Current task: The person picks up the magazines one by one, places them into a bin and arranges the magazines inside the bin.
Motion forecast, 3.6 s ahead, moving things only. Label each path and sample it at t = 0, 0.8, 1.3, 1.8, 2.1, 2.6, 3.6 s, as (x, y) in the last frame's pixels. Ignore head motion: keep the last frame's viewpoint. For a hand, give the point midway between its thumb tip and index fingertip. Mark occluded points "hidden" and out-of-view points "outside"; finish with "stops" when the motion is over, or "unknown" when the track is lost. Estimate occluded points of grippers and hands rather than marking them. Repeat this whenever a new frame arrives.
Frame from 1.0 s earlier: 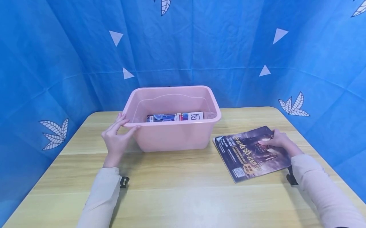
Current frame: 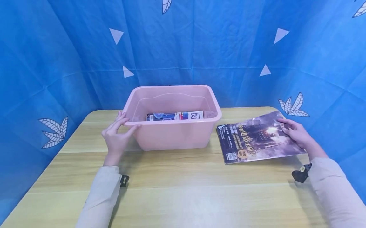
dark purple magazine: (259, 138) (266, 113) (266, 111) (266, 110) (264, 110) (262, 109) (242, 109)
left hand: (130, 120) (130, 121) (152, 130) (173, 128) (187, 127) (206, 122) (206, 121)
right hand: (277, 124) (296, 109) (296, 108) (297, 108) (296, 107) (297, 107) (270, 100)

